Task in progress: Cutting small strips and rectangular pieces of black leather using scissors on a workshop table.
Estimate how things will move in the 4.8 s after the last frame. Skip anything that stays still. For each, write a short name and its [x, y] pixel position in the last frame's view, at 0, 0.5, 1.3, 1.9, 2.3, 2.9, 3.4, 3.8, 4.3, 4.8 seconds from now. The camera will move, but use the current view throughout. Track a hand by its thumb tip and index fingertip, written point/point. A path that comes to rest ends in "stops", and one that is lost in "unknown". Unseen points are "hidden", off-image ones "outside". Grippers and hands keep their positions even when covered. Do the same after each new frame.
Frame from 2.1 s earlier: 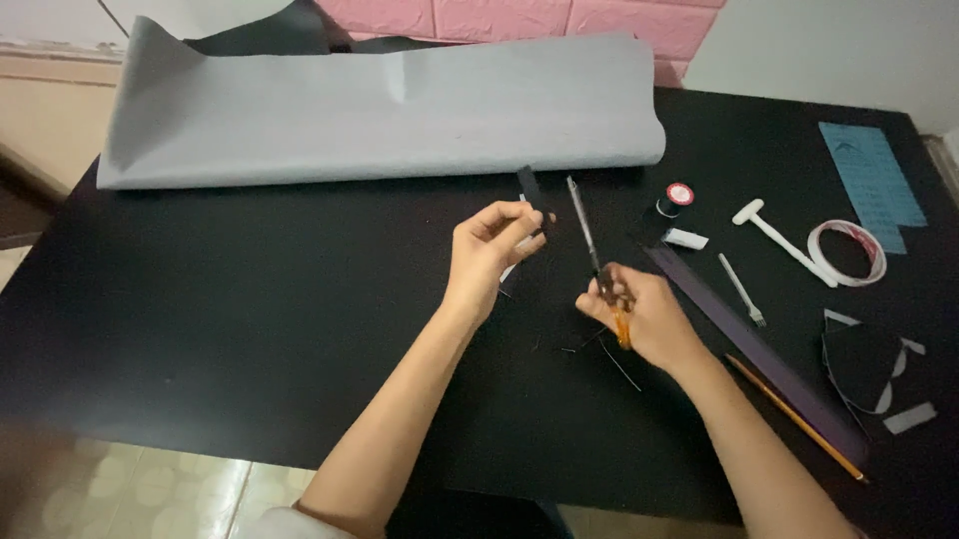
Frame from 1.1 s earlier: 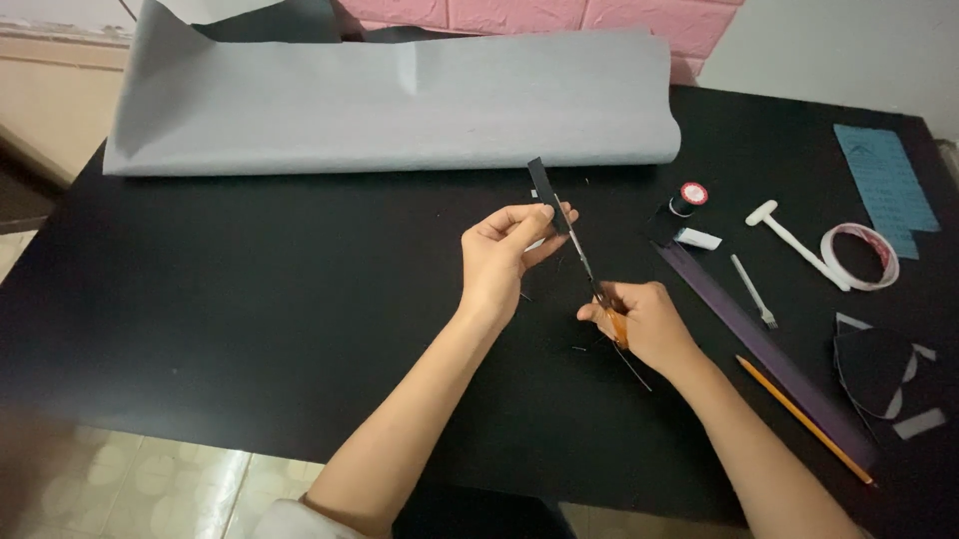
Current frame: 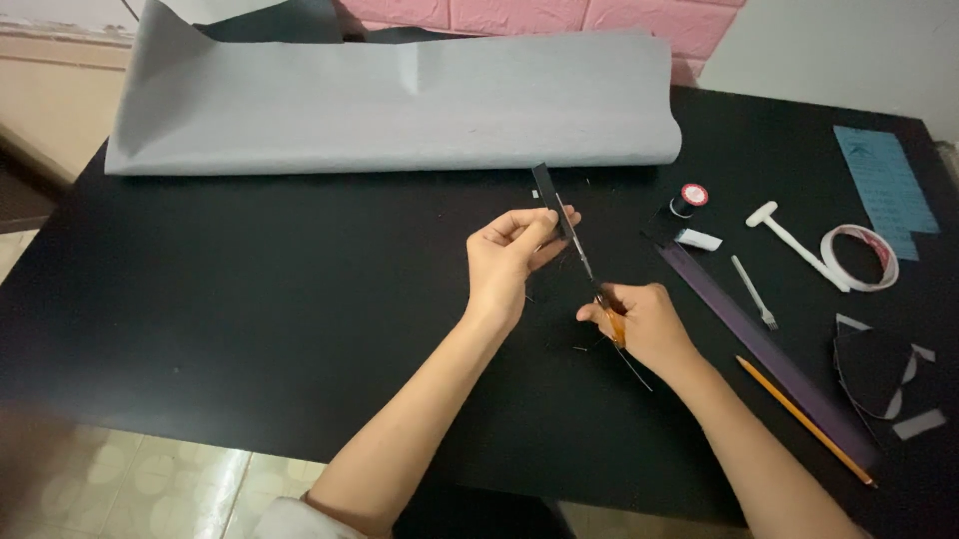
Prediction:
orange-handled scissors: [590, 277] [591, 278] [595, 275] [594, 271] [590, 276] [589, 278] [590, 278] [593, 277] [638, 247] [692, 233]
small black leather strip: [550, 202] [549, 204] [569, 219] [557, 221] [561, 224] [565, 233] [564, 233] [570, 237] [567, 230] [603, 256]
left hand: [563, 216]/[561, 210] [561, 217]/[561, 211] [579, 230]/[577, 223] [557, 217]/[556, 213] [556, 218]/[556, 215] [564, 222]/[562, 224] [562, 222]/[560, 223] [570, 227]/[568, 227] [565, 222]/[564, 221] [590, 259]/[587, 253]
right hand: [575, 312]/[603, 334] [572, 309]/[605, 337] [577, 304]/[606, 337] [573, 305]/[606, 334] [570, 309]/[603, 333] [570, 310]/[600, 332] [569, 309]/[604, 336] [572, 309]/[612, 335] [607, 271]/[605, 287] [631, 259]/[639, 252]

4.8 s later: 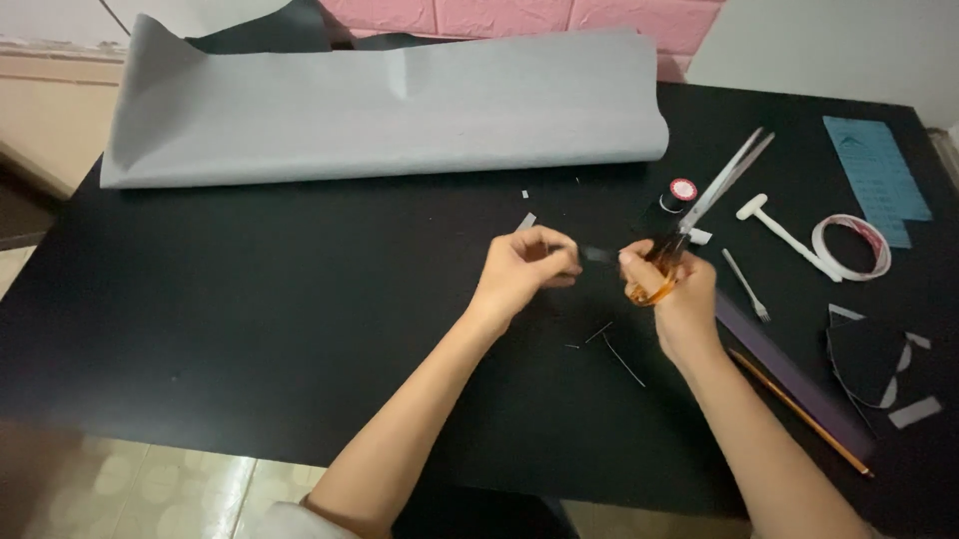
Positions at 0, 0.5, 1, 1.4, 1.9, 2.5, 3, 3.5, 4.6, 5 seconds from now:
orange-handled scissors: [682, 229] [632, 243] [575, 274] stops
small black leather strip: [595, 255] [545, 204] [531, 195] [527, 192] [526, 192] [527, 192] [526, 193] [528, 193] [544, 205] [541, 205]
left hand: [581, 258]/[579, 252] [549, 227]/[550, 220] [546, 213]/[544, 207] [541, 211]/[540, 206] [540, 209]/[538, 207] [540, 210]/[539, 207] [541, 209]/[539, 206] [545, 210]/[541, 206] [557, 222]/[556, 217] [555, 219]/[553, 214]
right hand: [623, 256]/[631, 250] [606, 267]/[605, 290] [568, 311]/[590, 329] [565, 306]/[584, 326] stops

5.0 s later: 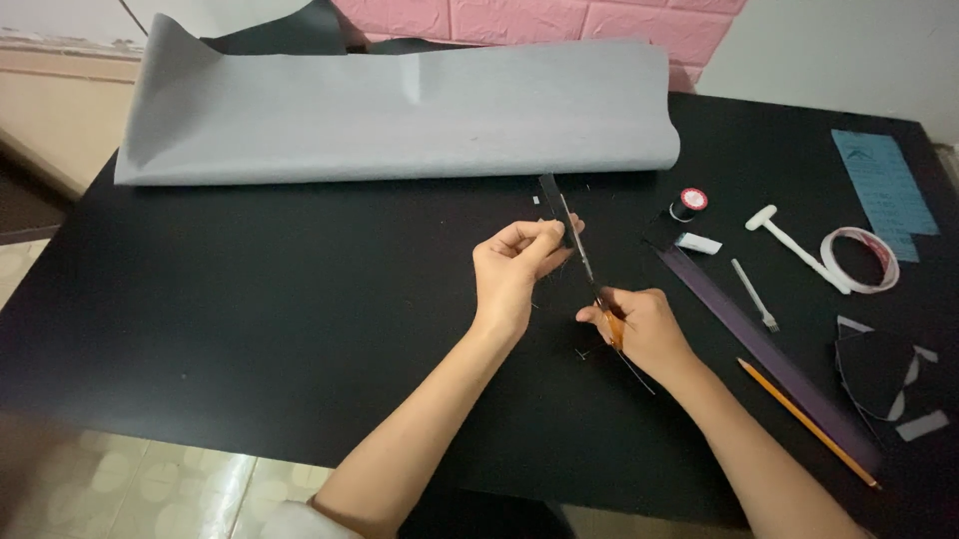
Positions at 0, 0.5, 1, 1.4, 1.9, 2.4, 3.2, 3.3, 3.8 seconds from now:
small black leather strip: [557, 211] [559, 211] [559, 212] [560, 214] [561, 213] [548, 221] [565, 232] [565, 232] [576, 242]

